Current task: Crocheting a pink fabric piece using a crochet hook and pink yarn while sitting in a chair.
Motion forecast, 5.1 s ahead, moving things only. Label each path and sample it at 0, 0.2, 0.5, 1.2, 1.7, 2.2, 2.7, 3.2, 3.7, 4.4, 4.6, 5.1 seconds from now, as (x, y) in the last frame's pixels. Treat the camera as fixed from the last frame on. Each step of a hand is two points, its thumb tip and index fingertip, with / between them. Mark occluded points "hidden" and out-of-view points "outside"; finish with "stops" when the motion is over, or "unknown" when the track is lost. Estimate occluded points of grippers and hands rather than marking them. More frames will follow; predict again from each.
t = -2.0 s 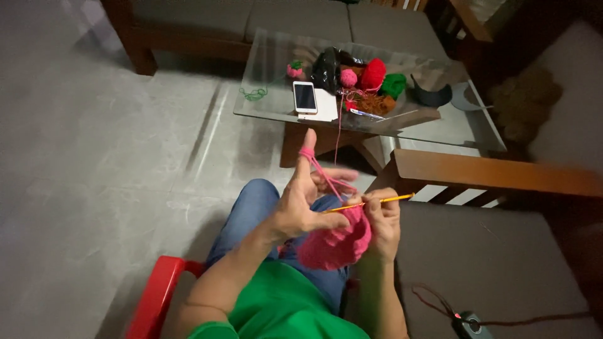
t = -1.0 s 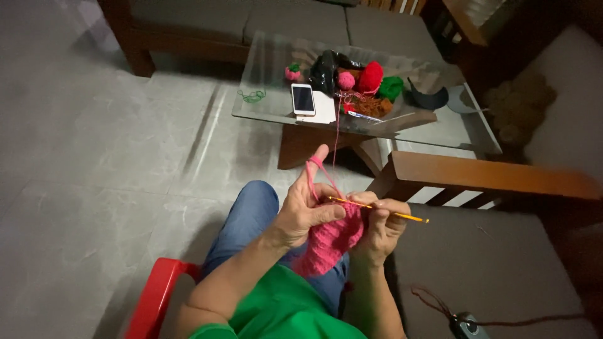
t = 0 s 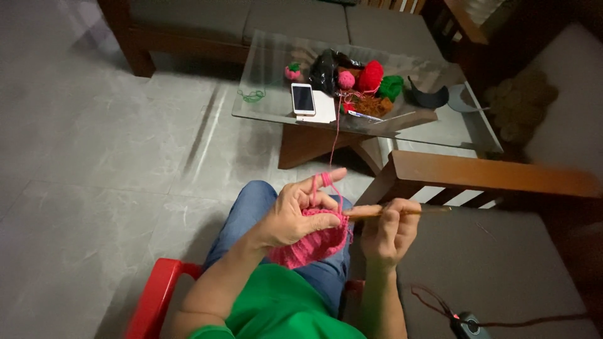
pink crocheted fabric piece: (311, 243) (311, 243) (328, 220) (331, 231) (330, 237) (324, 229) (328, 220) (320, 198) (325, 181) (318, 171) (314, 166) (313, 153)
gold crochet hook: (396, 212) (392, 207) (393, 215) (396, 210) (385, 197) (387, 208) (367, 191) (369, 170) (356, 163) (343, 144) (355, 141) (355, 139)
left hand: (342, 226)/(344, 172) (342, 221)/(349, 177) (340, 201)/(341, 175) (340, 199)/(342, 185) (349, 201)/(343, 185) (332, 195)/(328, 167) (332, 189)/(321, 155) (335, 168)/(324, 134) (342, 155)/(326, 121) (330, 134)/(311, 106) (333, 142)/(313, 106) (331, 129)/(304, 91)
right hand: (396, 212)/(392, 218) (394, 207)/(389, 211) (391, 208)/(381, 218) (393, 206)/(385, 206) (395, 193)/(389, 195) (387, 202)/(381, 201) (373, 187)/(367, 189) (369, 165)/(365, 167) (348, 159)/(354, 157) (327, 139)/(330, 141) (343, 139)/(344, 138) (350, 138)/(349, 136)

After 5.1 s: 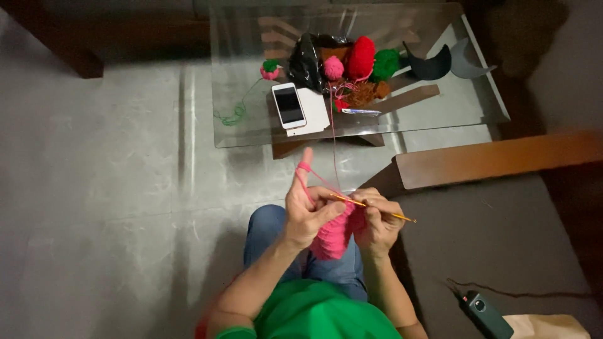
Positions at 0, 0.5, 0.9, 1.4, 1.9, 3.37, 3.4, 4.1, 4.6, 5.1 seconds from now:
pink crocheted fabric piece: (333, 234) (328, 240) (323, 235) (320, 237) (299, 245) (335, 238) (335, 239) (337, 244) (330, 239) (310, 246)
gold crochet hook: (372, 208) (357, 214) (371, 222) (373, 238) (390, 242) (382, 232) (381, 231) (372, 221) (384, 235) (399, 232)
left hand: (347, 208)/(308, 153) (348, 204)/(319, 156) (338, 211)/(313, 154) (337, 209)/(322, 158) (329, 222)/(353, 194) (347, 212)/(333, 161) (348, 212)/(334, 163) (353, 213)/(332, 158) (346, 210)/(331, 155) (338, 221)/(358, 188)
right hand: (367, 209)/(365, 203) (344, 216)/(348, 211) (363, 225)/(362, 217) (359, 236)/(358, 231) (375, 243)/(370, 237) (367, 232)/(367, 226) (363, 230)/(363, 225) (362, 224)/(363, 217) (375, 236)/(375, 229) (387, 234)/(384, 227)

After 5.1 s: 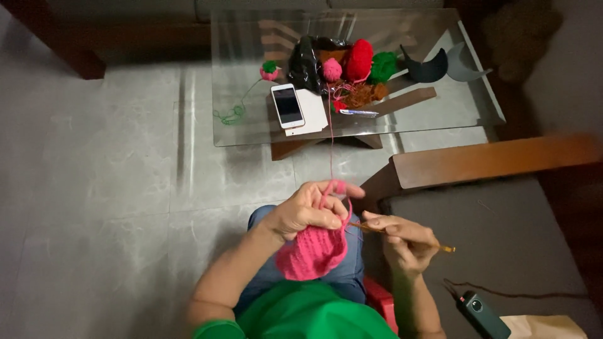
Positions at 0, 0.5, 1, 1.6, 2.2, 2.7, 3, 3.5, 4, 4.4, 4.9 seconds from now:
pink crocheted fabric piece: (313, 251) (291, 188) (333, 246) (345, 237) (342, 243) (340, 242) (338, 243) (338, 245) (335, 249) (341, 239) (348, 240)
gold crochet hook: (401, 236) (401, 217) (387, 240) (382, 217) (381, 215) (382, 212) (381, 211) (383, 215) (385, 213) (382, 216) (398, 225)
left hand: (341, 226)/(360, 193) (346, 205)/(357, 190) (351, 214)/(339, 163) (357, 215)/(319, 159) (354, 212)/(325, 164) (353, 214)/(338, 170) (349, 216)/(342, 177) (350, 214)/(343, 174) (348, 216)/(345, 180) (349, 216)/(331, 164) (355, 211)/(343, 178)
right hand: (389, 238)/(386, 232) (391, 213)/(391, 213) (375, 234)/(365, 227) (380, 220)/(378, 214) (389, 216)/(382, 212) (385, 210)/(382, 209) (383, 210)/(378, 209) (387, 213)/(383, 214) (387, 213)/(384, 210) (383, 218)/(382, 214) (401, 227)/(392, 222)

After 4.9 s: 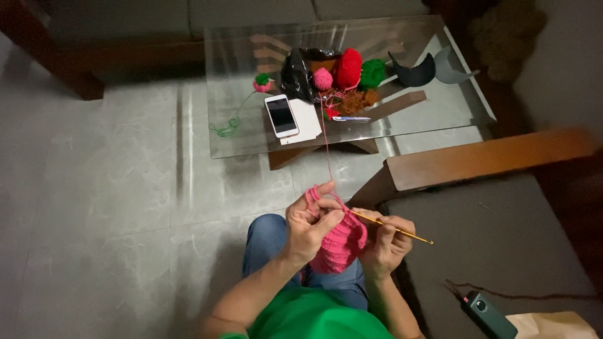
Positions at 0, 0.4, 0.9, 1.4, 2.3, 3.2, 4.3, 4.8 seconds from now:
pink crocheted fabric piece: (340, 244) (342, 227) (343, 234) (335, 237) (327, 249) (319, 249) (327, 234) (328, 247)
gold crochet hook: (388, 226) (387, 241) (381, 229) (377, 225) (368, 225) (361, 209) (366, 227) (352, 225)
left hand: (346, 215)/(333, 184) (345, 212)/(338, 196) (334, 206)/(299, 169) (331, 216)/(336, 196) (341, 227)/(296, 168) (332, 223)/(307, 173) (328, 218)/(313, 175) (340, 222)/(316, 175)
right hand: (391, 228)/(382, 224) (382, 240)/(375, 235) (374, 226)/(370, 217) (371, 221)/(368, 214) (370, 229)/(361, 222) (372, 207)/(360, 204) (367, 237)/(348, 231) (339, 226)/(341, 225)

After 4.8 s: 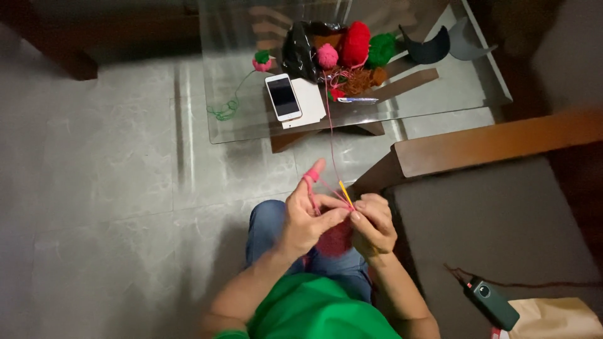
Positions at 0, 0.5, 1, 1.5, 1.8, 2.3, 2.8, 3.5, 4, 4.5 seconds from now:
pink crocheted fabric piece: (334, 239) (330, 242) (335, 238) (341, 235) (341, 220) (341, 227) (337, 232) (344, 230) (342, 230) (345, 235)
gold crochet hook: (360, 217) (390, 234) (400, 220) (376, 218) (363, 212) (392, 229) (399, 233) (385, 207) (384, 215) (380, 216)
left hand: (348, 214)/(322, 163) (345, 227)/(336, 170) (344, 223)/(346, 178) (358, 220)/(342, 172) (351, 211)/(335, 169) (347, 212)/(334, 169) (343, 217)/(353, 193) (340, 215)/(330, 213) (342, 209)/(312, 143) (366, 225)/(334, 161)
right hand: (346, 217)/(348, 216) (390, 242)/(370, 229) (400, 219)/(387, 222) (371, 220)/(368, 215) (352, 220)/(353, 217) (385, 231)/(378, 221) (391, 226)/(384, 226) (394, 205)/(384, 203) (386, 214)/(378, 212) (377, 215)/(371, 211)

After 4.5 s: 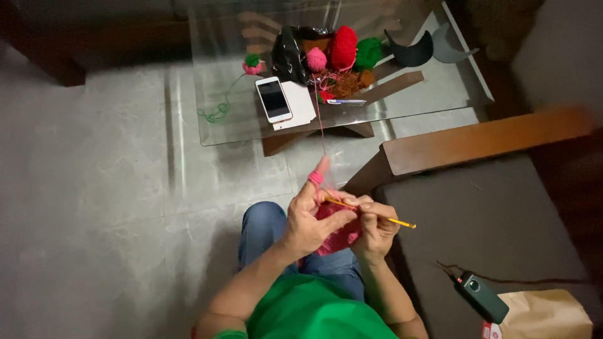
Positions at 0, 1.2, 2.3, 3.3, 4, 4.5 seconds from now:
pink crocheted fabric piece: (337, 233) (331, 228) (315, 240) (341, 227) (337, 227) (331, 235)
gold crochet hook: (370, 213) (368, 217) (385, 240) (379, 208) (361, 227) (368, 202)
left hand: (357, 221)/(325, 160) (337, 208)/(311, 162) (329, 209)/(334, 187) (353, 212)/(348, 190) (343, 216)/(311, 163) (345, 221)/(310, 162)
right hand: (367, 211)/(362, 208) (369, 223)/(363, 215) (382, 244)/(376, 231) (376, 203)/(368, 201) (359, 218)/(361, 216) (382, 199)/(372, 196)

